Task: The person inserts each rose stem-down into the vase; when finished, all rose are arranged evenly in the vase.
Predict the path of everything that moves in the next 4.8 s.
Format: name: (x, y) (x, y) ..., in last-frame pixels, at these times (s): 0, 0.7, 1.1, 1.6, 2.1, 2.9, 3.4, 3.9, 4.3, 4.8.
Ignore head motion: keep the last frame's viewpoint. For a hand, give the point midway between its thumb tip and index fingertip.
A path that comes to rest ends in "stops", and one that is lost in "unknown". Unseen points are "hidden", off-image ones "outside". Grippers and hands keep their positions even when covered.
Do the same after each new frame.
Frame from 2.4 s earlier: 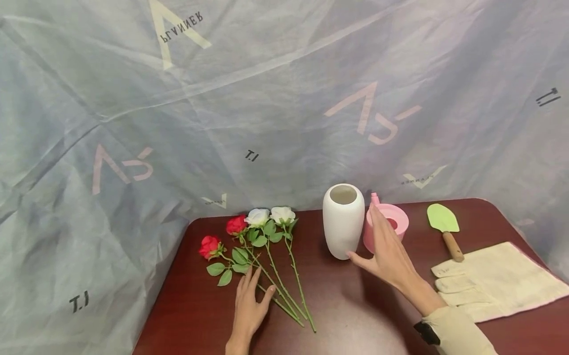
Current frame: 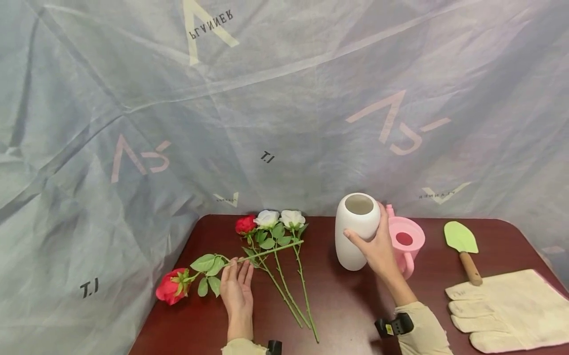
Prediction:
red rose: (224, 264) (237, 227) (252, 205) (272, 191) (287, 176) (320, 164) (341, 180) stops
left hand: (238, 258) (254, 223) (277, 203) (297, 193) (320, 187) (342, 190) (331, 196) (319, 224) (272, 271) (272, 272)

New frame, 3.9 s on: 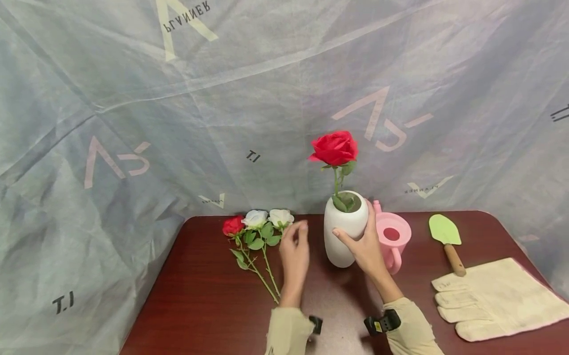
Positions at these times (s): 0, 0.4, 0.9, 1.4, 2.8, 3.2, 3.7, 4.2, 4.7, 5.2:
red rose: (252, 262) (252, 262) (246, 269) (247, 269) (223, 258) (222, 245) (228, 229) (243, 206) (261, 197) (282, 185)
left hand: (308, 223) (262, 273) (262, 273) (259, 273) (240, 253) (242, 238) (254, 219) (272, 203) (286, 196) (314, 193)

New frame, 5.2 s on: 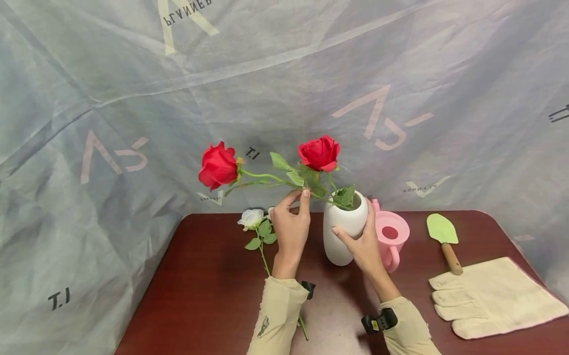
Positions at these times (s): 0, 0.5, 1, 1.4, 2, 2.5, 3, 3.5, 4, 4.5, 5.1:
red rose: (283, 180) (287, 180) (292, 179) (306, 172) (331, 161) (331, 166) stops
white rose: (263, 256) (263, 256) (263, 256) (263, 256) (263, 256) (263, 256) (263, 256) (263, 256) (263, 254) (259, 259) (248, 256)
left hand: (313, 190) (316, 190) (319, 189) (332, 193) (346, 187) (325, 187) (288, 224) (262, 256) (267, 256) (264, 255) (254, 246)

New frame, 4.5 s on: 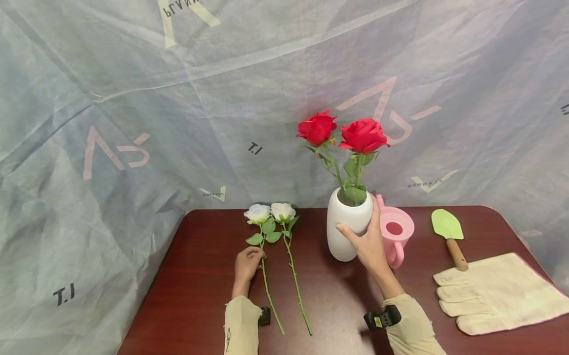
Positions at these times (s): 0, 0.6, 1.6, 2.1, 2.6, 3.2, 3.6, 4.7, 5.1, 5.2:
white rose: (262, 256) (251, 253) (255, 228) (254, 207) (252, 197) (255, 184) (264, 179) (303, 171) (312, 170) (313, 170)
left hand: (267, 251) (257, 243) (242, 223) (241, 208) (250, 195) (264, 182) (280, 176) (324, 178) (333, 179) (334, 180)

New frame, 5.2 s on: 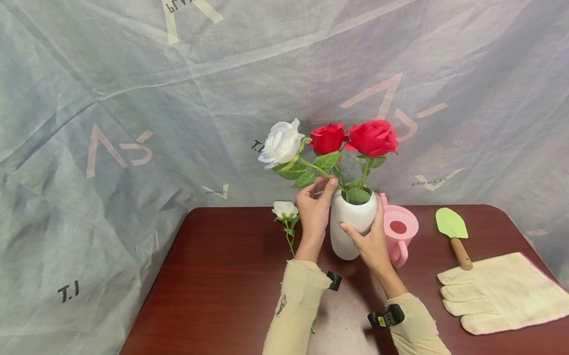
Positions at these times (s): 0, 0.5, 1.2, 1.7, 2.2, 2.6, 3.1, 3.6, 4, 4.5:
white rose: (318, 169) (329, 174) (330, 174) (330, 172) (333, 175) (334, 168) stops
left hand: (339, 179) (347, 185) (345, 186) (344, 181) (347, 187) (348, 186) (311, 209) (288, 240) (292, 245) (297, 243)

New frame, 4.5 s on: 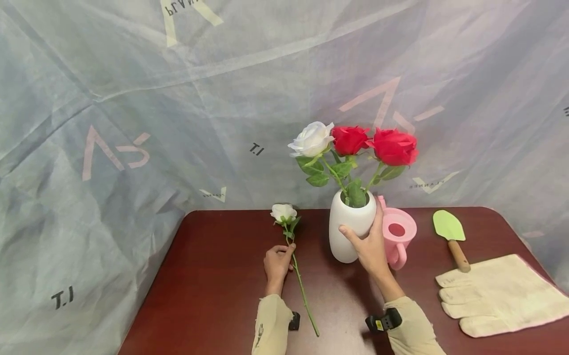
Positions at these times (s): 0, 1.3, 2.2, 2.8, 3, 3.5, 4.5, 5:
white rose: (293, 257) (289, 263) (273, 256) (263, 227) (261, 215) (249, 202) (289, 183) (308, 177)
left hand: (296, 246) (292, 253) (260, 239) (245, 218) (246, 211) (252, 198) (307, 184) (326, 182)

